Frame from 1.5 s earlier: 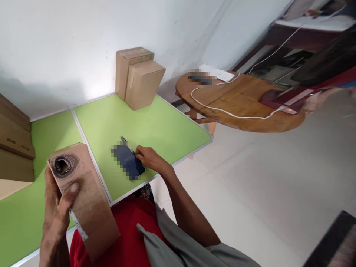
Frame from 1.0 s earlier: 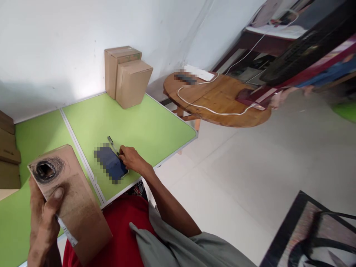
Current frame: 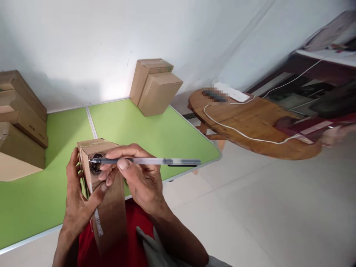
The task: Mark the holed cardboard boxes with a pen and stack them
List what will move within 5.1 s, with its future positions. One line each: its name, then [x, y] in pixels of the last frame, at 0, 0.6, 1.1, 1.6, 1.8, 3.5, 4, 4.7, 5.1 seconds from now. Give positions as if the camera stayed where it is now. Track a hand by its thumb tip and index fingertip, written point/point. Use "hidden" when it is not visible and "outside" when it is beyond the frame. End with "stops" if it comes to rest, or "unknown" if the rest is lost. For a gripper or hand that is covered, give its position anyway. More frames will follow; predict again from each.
narrow cardboard box with round hole and white label: [106, 200] [104, 201] [102, 193] [80, 191] [81, 190] hidden hidden [94, 193] [91, 193]
black and clear pen: [146, 161] [143, 165] [167, 142] [140, 143] [141, 146] [141, 150] stops
black smartphone: [144, 159] [144, 159] [144, 159] [144, 159] [144, 159] [90, 185] [84, 191] [127, 163] [131, 155]
left hand: [105, 179]/[78, 148] [101, 177]/[76, 148] [93, 175]/[73, 151] [69, 174]/[66, 160] [71, 174]/[65, 160] unknown
right hand: [114, 163]/[107, 159] [104, 172]/[103, 173] [137, 130]/[131, 134] [143, 152]/[143, 154] [144, 153]/[144, 152] [111, 230]/[86, 184] [87, 216]/[79, 187] [138, 175]/[120, 160] [133, 155]/[129, 157]

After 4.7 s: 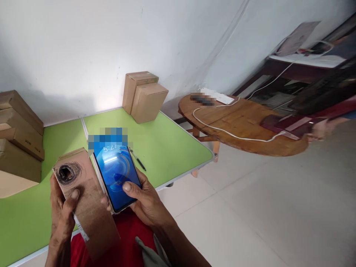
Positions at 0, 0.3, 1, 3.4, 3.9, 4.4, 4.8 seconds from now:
black smartphone: [116, 172] [124, 164] [125, 169] [128, 173] stops
plain cardboard box with torn corner hole: [149, 102] [149, 102] [149, 102] [147, 96] [157, 99] [150, 111] [146, 108]
right hand: [122, 184]/[109, 170] [124, 164]/[123, 165] [129, 169]/[131, 171] [133, 93]/[141, 82] [175, 94]/[171, 94] [175, 105]/[162, 115] [185, 114]/[166, 121]

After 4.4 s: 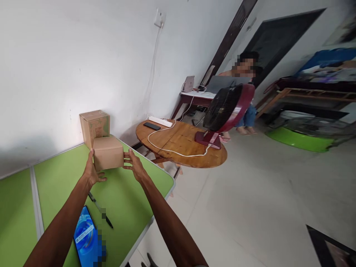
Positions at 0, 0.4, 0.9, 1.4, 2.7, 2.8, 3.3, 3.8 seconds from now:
plain cardboard box with torn corner hole: [108, 154] [93, 163] outside [6, 238] [6, 262] [10, 259] [29, 257] [5, 260]
left hand: [93, 149]/[100, 161] [80, 189]/[86, 183] outside/[26, 235] outside outside/[11, 229] outside/[12, 230] outside/[20, 231] outside/[5, 240]
right hand: [128, 147]/[121, 155] [133, 163]/[120, 167] [74, 228]/[71, 199] outside/[74, 189] [84, 217]/[62, 229] [85, 218]/[66, 226] [82, 234]/[77, 223] outside/[67, 207]

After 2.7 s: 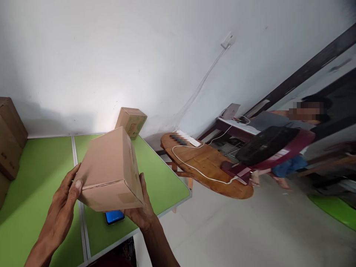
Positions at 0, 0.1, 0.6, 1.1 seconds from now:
plain cardboard box with torn corner hole: [110, 171] [111, 171] [109, 178] [101, 172]
left hand: [80, 177]/[80, 164] [79, 178]/[80, 165] [97, 192]/[79, 169] [106, 210]/[70, 171]
right hand: [140, 173]/[114, 177] [141, 174]/[116, 177] [131, 184]/[120, 180] [121, 205]/[120, 165]

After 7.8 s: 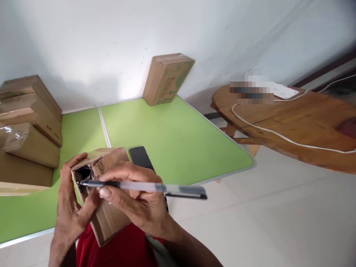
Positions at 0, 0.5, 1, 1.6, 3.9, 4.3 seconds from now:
black and clear pen: [142, 188] [146, 184] [175, 158] [165, 158] [144, 147] [144, 147]
plain cardboard box with torn corner hole: [106, 197] [112, 196] [117, 195] [92, 187] [115, 179] [113, 188]
left hand: [98, 183]/[86, 157] [102, 186]/[90, 155] [106, 183]/[91, 153] [84, 175]/[72, 157] [112, 222]/[87, 170] [106, 226]/[79, 170]
right hand: [96, 192]/[95, 185] [102, 194]/[101, 196] [128, 160]/[131, 168] [150, 146]/[147, 147] unknown

